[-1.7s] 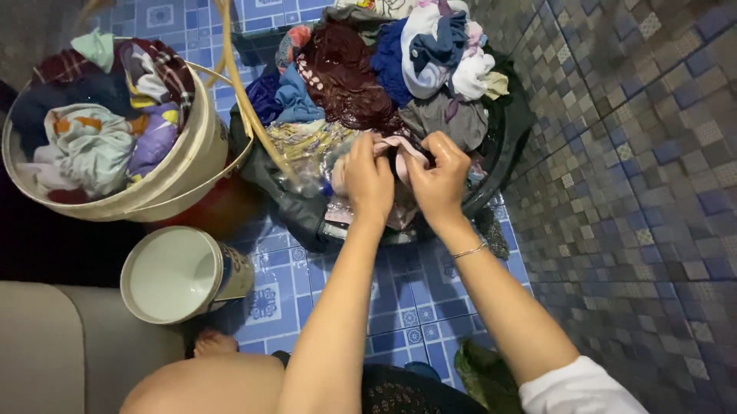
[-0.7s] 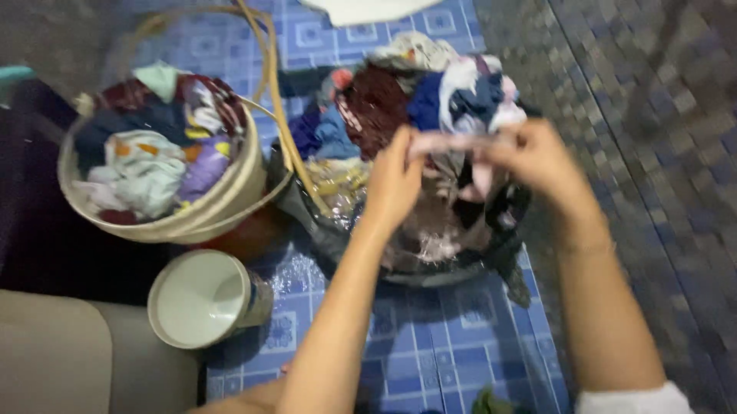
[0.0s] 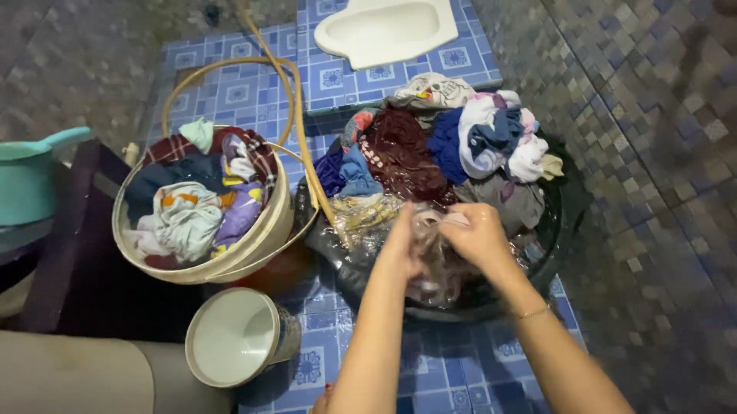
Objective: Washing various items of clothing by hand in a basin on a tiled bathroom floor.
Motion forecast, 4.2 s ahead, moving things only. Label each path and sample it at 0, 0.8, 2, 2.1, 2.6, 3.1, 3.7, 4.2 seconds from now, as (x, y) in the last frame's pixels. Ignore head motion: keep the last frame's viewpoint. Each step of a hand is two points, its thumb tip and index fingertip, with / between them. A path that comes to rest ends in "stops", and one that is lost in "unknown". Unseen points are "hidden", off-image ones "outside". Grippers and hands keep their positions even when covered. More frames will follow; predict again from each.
pale pink and black garments: (438, 247) (477, 232) (416, 226) (439, 221) (433, 206) (170, 143) (175, 179) (198, 205)
left hand: (409, 201)/(437, 215) (432, 205)/(456, 210) (415, 196)/(429, 204) (426, 193)/(440, 201) (436, 192)/(417, 178) (176, 144)/(133, 141) (197, 196)/(162, 187) (375, 203)/(346, 177)
right hand: (441, 224)/(444, 222) (460, 223)/(470, 208) (424, 209)/(428, 212) (454, 187)/(457, 187) (439, 177)/(423, 167) (201, 112)/(188, 117) (199, 196)/(213, 197) (394, 264)/(400, 229)

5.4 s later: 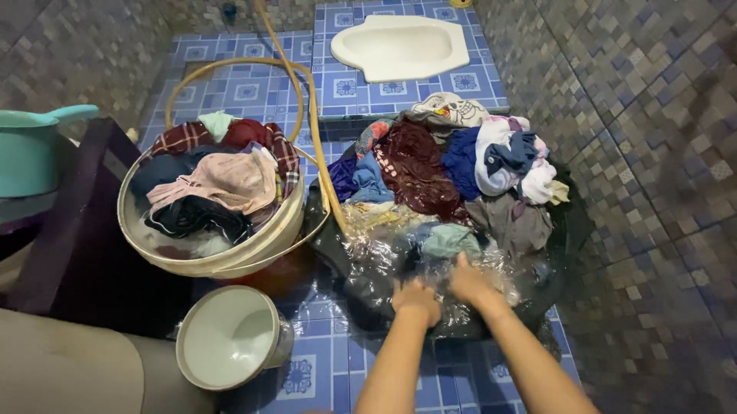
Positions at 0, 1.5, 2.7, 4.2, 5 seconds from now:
royal blue garment: hidden (433, 234) (420, 180) (408, 222) (427, 265)
white garment with red print: hidden hidden (455, 215) (368, 229) (440, 166)
black garment: hidden hidden (450, 285) (451, 237) (505, 183)
left hand: (438, 299)/(430, 281) (429, 184)/(427, 198) (429, 178)/(458, 186) (407, 235)/(400, 236) (495, 228)/(485, 160)
right hand: (450, 279)/(450, 275) (452, 227)/(452, 212) (439, 259)/(434, 239) (463, 199)/(461, 192) (520, 152)/(524, 144)

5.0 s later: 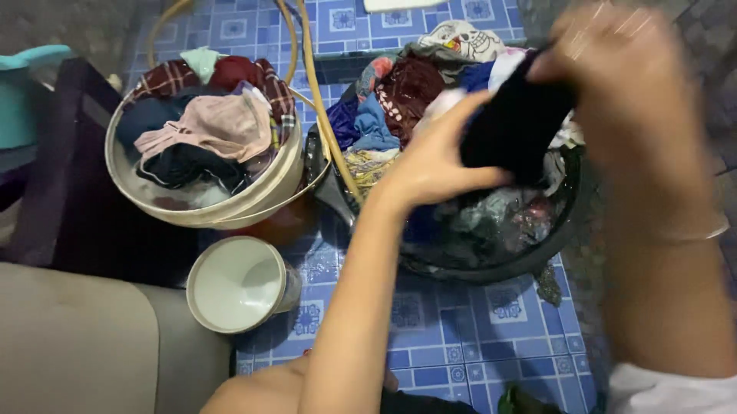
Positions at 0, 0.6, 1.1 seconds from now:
black garment: (515, 124) (462, 98) (442, 158)
left hand: (500, 177)/(491, 96) (448, 58)/(459, 65) (391, 126)/(439, 139)
right hand: (535, 84)/(540, 73) (404, 228)/(412, 183) (430, 148)/(436, 114)

